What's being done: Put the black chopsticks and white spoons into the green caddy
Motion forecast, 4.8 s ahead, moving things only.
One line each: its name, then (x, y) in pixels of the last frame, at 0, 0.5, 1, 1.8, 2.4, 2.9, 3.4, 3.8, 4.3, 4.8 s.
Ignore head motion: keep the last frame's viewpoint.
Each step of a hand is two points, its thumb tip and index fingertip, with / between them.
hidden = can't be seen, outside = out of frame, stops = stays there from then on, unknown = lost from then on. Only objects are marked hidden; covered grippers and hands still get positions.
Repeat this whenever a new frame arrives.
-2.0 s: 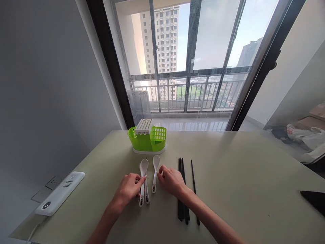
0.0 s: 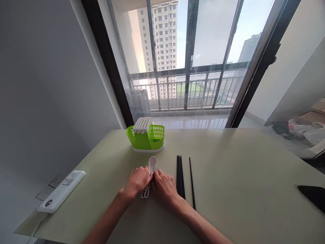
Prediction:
white spoon: (149, 175) (149, 170) (151, 170) (191, 173) (213, 166) (217, 165) (206, 167) (210, 168) (205, 172) (204, 166)
white spoon: (150, 176) (151, 171) (154, 169) (192, 175) (216, 166) (221, 165) (208, 167) (212, 168) (206, 172) (205, 165)
white spoon: (151, 174) (152, 169) (155, 168) (190, 177) (213, 166) (217, 165) (206, 167) (211, 168) (207, 171) (206, 163)
left hand: (151, 173)/(147, 176) (149, 172)/(146, 172) (149, 175)/(147, 175) (195, 177)/(197, 183) (219, 179)/(215, 173) (221, 177)/(220, 178) (212, 177)/(208, 173) (181, 173)/(179, 168) (152, 158)/(153, 159) (154, 161)/(155, 162)
right hand: (154, 178)/(154, 181) (154, 179)/(155, 181) (155, 179)/(155, 181) (197, 164)/(194, 155) (207, 157)/(212, 154) (219, 146)/(217, 147) (205, 154)/(204, 160) (205, 151)/(207, 157) (196, 165)/(201, 165) (206, 170)/(201, 163)

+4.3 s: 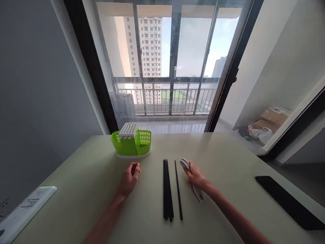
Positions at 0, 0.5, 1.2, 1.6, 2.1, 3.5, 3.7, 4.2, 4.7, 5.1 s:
green utensil caddy: (132, 142) (132, 142) (132, 142) (132, 142) (132, 142) (162, 138) (174, 139) (178, 142) stops
white spoon: (190, 175) (187, 169) (190, 171) (190, 174) (204, 185) stops
white spoon: (191, 175) (190, 168) (192, 169) (191, 173) (200, 180) stops
white spoon: (192, 174) (191, 166) (193, 168) (192, 171) (202, 177) stops
left hand: (140, 165)/(141, 166) (142, 168)/(142, 169) (143, 169)/(143, 170) (143, 168)/(143, 169) (143, 166)/(142, 165) (166, 128)/(164, 125) (182, 129)/(177, 125) (166, 156)/(163, 156) (169, 205)/(163, 208) (167, 205)/(161, 205)
right hand: (182, 169)/(186, 169) (190, 173)/(186, 167) (194, 173)/(192, 169) (193, 172)/(192, 170) (209, 178)/(206, 174) (232, 194)/(226, 191) (232, 194)/(226, 191) (232, 195)/(226, 192) (230, 196)/(225, 193) (231, 197)/(226, 194)

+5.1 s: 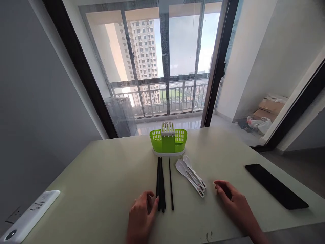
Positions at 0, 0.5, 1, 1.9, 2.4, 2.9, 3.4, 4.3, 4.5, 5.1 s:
pair of black chopsticks: (158, 183) (155, 183) (154, 183) (152, 176) (144, 170) (145, 158) (150, 157) (149, 135) (149, 120) (158, 130)
left hand: (158, 199)/(154, 200) (152, 199)/(151, 195) (151, 198)/(149, 191) (149, 180)/(150, 182) (143, 173)/(143, 176) (148, 165)/(146, 163) (151, 167)/(150, 164) (153, 173)/(152, 167) (152, 172)/(151, 168) (152, 172)/(152, 171)
right hand: (218, 187)/(215, 185) (217, 187)/(214, 184) (217, 187)/(213, 184) (217, 186)/(214, 184) (217, 187)/(214, 185) (216, 185)/(213, 183) (161, 156)/(159, 150) (151, 115)/(155, 120) (149, 102)/(153, 106) (156, 119)/(157, 120)

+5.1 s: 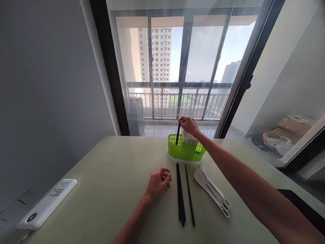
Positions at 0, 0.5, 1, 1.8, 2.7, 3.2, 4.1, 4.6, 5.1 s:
pair of black chopsticks: (180, 193) (180, 193) (180, 193) (173, 195) (159, 181) (164, 171) (173, 172) (176, 159) (178, 134)
pair of black chopsticks: (189, 194) (189, 194) (189, 194) (185, 196) (186, 203) stops
left hand: (172, 175)/(171, 174) (173, 175)/(172, 175) (175, 180)/(174, 180) (174, 187)/(172, 185) (163, 177)/(162, 176) (166, 171)/(169, 170) (173, 183)/(174, 181) (169, 179)/(171, 178) (167, 178)/(168, 180)
right hand: (179, 120)/(179, 122) (181, 128)/(182, 126) (183, 133)/(183, 129) (184, 196)/(188, 197) (189, 197)/(193, 202) (175, 177)/(175, 175) (172, 160)/(173, 166) (185, 138)/(184, 145) (181, 118)/(181, 124)

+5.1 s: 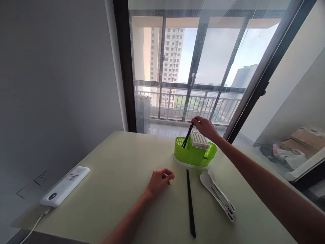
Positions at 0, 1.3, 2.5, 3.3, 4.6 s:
pair of black chopsticks: (190, 202) (190, 200) (181, 164) (190, 139) (187, 135)
left hand: (174, 175)/(174, 177) (176, 176)/(175, 178) (177, 175)/(179, 174) (173, 169)/(174, 171) (173, 169)/(174, 175)
right hand: (192, 118)/(191, 124) (188, 192)/(191, 195) (178, 166)/(177, 169) (202, 121)/(201, 127) (187, 122)/(186, 126)

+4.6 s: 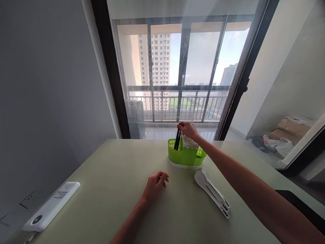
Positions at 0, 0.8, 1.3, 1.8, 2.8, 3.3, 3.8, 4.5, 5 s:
white spoon: (211, 194) (211, 194) (209, 188) (207, 204) (234, 204) (173, 147) (176, 141) (180, 146) (180, 146)
left hand: (167, 174)/(169, 180) (168, 175)/(170, 181) (168, 175)/(170, 182) (172, 177)/(173, 182) (204, 202)/(203, 191) (158, 150)/(156, 148) (177, 143)/(170, 140) (182, 148)/(176, 147) (193, 173)/(190, 168)
right hand: (177, 125)/(177, 129) (204, 168)/(203, 170) (211, 194)/(212, 197) (206, 207)/(209, 216) (218, 201)/(224, 214) (241, 175)/(243, 185) unknown

